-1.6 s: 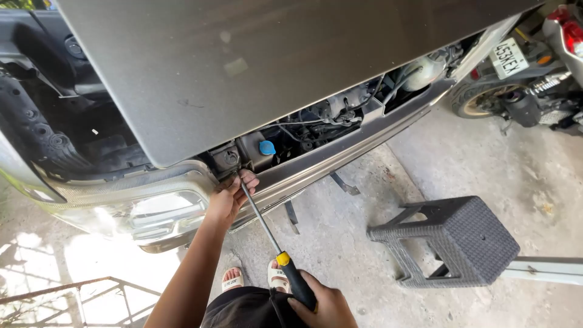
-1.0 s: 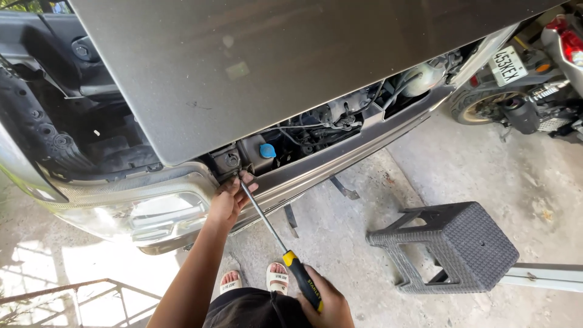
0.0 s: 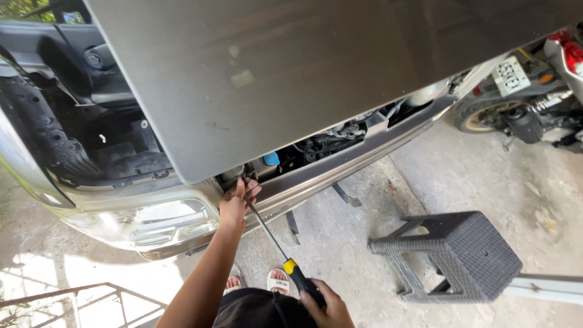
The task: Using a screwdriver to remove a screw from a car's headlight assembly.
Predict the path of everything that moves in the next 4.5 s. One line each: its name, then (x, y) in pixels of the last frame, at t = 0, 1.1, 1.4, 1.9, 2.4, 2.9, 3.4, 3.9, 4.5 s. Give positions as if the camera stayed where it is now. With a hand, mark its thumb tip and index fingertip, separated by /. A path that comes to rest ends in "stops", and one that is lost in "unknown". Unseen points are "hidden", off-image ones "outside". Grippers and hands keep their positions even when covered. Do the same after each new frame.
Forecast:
long screwdriver with black and yellow handle: (290, 265) (297, 266) (296, 264) (294, 265) (292, 266) (290, 266) (288, 266) (300, 260) (298, 262)
left hand: (241, 180)/(251, 181) (232, 179)/(251, 181) (232, 179)/(250, 182) (233, 179)/(250, 181) (229, 179)/(249, 180) (227, 177)/(248, 179) stops
right hand: (302, 293)/(302, 282) (307, 300)/(315, 282) (307, 299)/(316, 280) (305, 299)/(313, 283) (302, 302)/(311, 284) (307, 278)/(295, 288) (305, 277)/(304, 279) (299, 289)/(316, 268) (299, 287)/(312, 268)

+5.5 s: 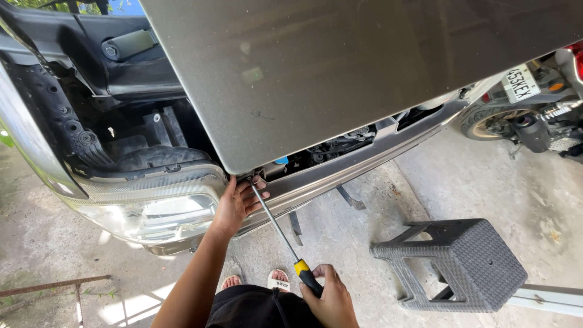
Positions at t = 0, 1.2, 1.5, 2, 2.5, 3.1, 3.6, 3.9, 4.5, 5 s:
long screwdriver with black and yellow handle: (301, 266) (303, 264) (302, 263) (304, 262) (304, 264) (311, 258) (303, 265) (303, 261) (304, 263) (309, 264)
left hand: (231, 175)/(261, 176) (232, 177)/(260, 180) (232, 180)/(258, 178) (232, 180)/(258, 179) (232, 180)/(258, 179) (232, 179)/(257, 181) (234, 181)/(258, 179) (247, 179)/(257, 181) (248, 190)/(255, 184) (247, 189)/(257, 187)
right hand: (304, 286)/(315, 276) (299, 276)/(306, 266) (306, 265)/(300, 272) (301, 263)/(298, 273) (293, 270)/(298, 257) (298, 260)/(303, 250) (302, 262)/(293, 255) (297, 263)/(298, 249) (302, 268)/(296, 276) (321, 283)/(308, 267)

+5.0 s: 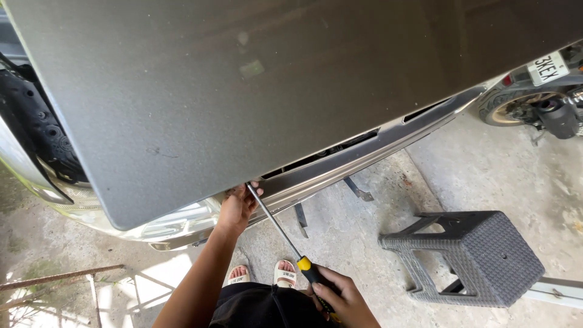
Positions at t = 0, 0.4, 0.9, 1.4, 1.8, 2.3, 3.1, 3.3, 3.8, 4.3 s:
left hand: (242, 184)/(252, 183) (238, 179)/(251, 176) (245, 183)/(255, 183) (243, 182)/(255, 178) (254, 179)/(253, 177) (245, 182)/(254, 171) (248, 184)/(250, 177) (247, 183)/(250, 175) (253, 185)/(253, 175) (249, 185)/(256, 178)
right hand: (314, 284)/(303, 266) (304, 290)/(309, 267) (304, 290)/(298, 270) (309, 291)/(307, 277) (304, 294)/(317, 275) (316, 293)/(302, 285) (306, 295)/(313, 276) (307, 295)/(305, 278) (301, 290)/(300, 276) (301, 287)/(295, 281)

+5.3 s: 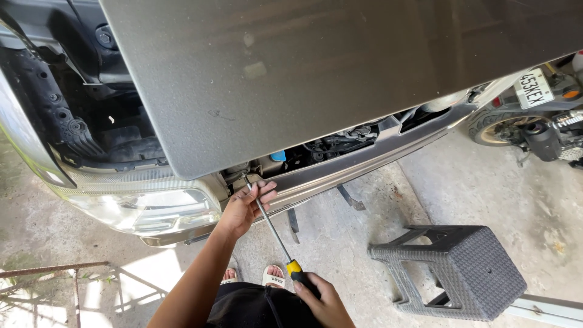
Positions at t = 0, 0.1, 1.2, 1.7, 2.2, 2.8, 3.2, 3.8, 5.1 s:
left hand: (256, 185)/(265, 183) (256, 185)/(265, 183) (249, 184)/(261, 181) (249, 181)/(258, 176) (249, 181)/(254, 173) (249, 183)/(253, 174) (249, 183)/(253, 174) (248, 181)/(254, 173) (244, 174)/(254, 177)
right hand: (297, 281)/(292, 282) (301, 277)/(292, 291) (317, 274)/(293, 285) (305, 290)/(307, 274) (310, 287)/(296, 295) (300, 299)/(310, 281) (299, 291)/(293, 287) (302, 285)/(314, 271) (300, 286)/(305, 273)

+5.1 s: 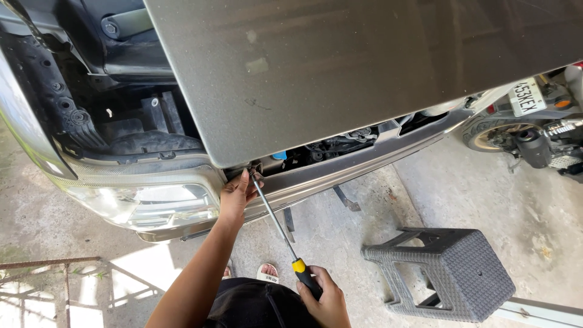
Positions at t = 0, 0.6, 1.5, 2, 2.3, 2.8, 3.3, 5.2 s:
long screwdriver with black and yellow handle: (299, 265) (300, 266) (311, 276) (307, 275) (297, 262) (313, 231) (275, 213) (65, 116)
left hand: (246, 171)/(255, 175) (247, 172)/(254, 175) (242, 179)/(249, 180) (228, 191)/(225, 210) (214, 195)/(209, 216) (144, 185)/(152, 210) (70, 146)/(64, 149) (58, 114)/(48, 108)
right hand: (299, 285)/(305, 272) (301, 286)/(307, 272) (312, 296)/(316, 283) (307, 294)/(308, 280) (310, 294)/(310, 264) (338, 275)/(340, 247) (343, 245)/(324, 214) (109, 120)/(83, 153)

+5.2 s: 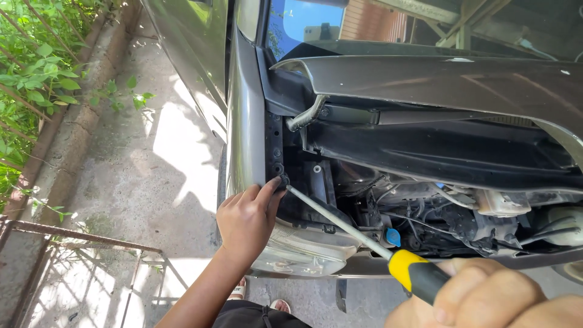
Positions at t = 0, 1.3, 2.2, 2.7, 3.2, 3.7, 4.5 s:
long screwdriver with black and yellow handle: (404, 265) (404, 223) (384, 208) (380, 219) (365, 218) (372, 219) (382, 195)
right hand: (486, 310)/outside (523, 235)/(495, 267) (574, 297)/(524, 205) (551, 260)/outside (549, 235)/(504, 190) (582, 269)/(499, 194) (533, 223)/(517, 175)

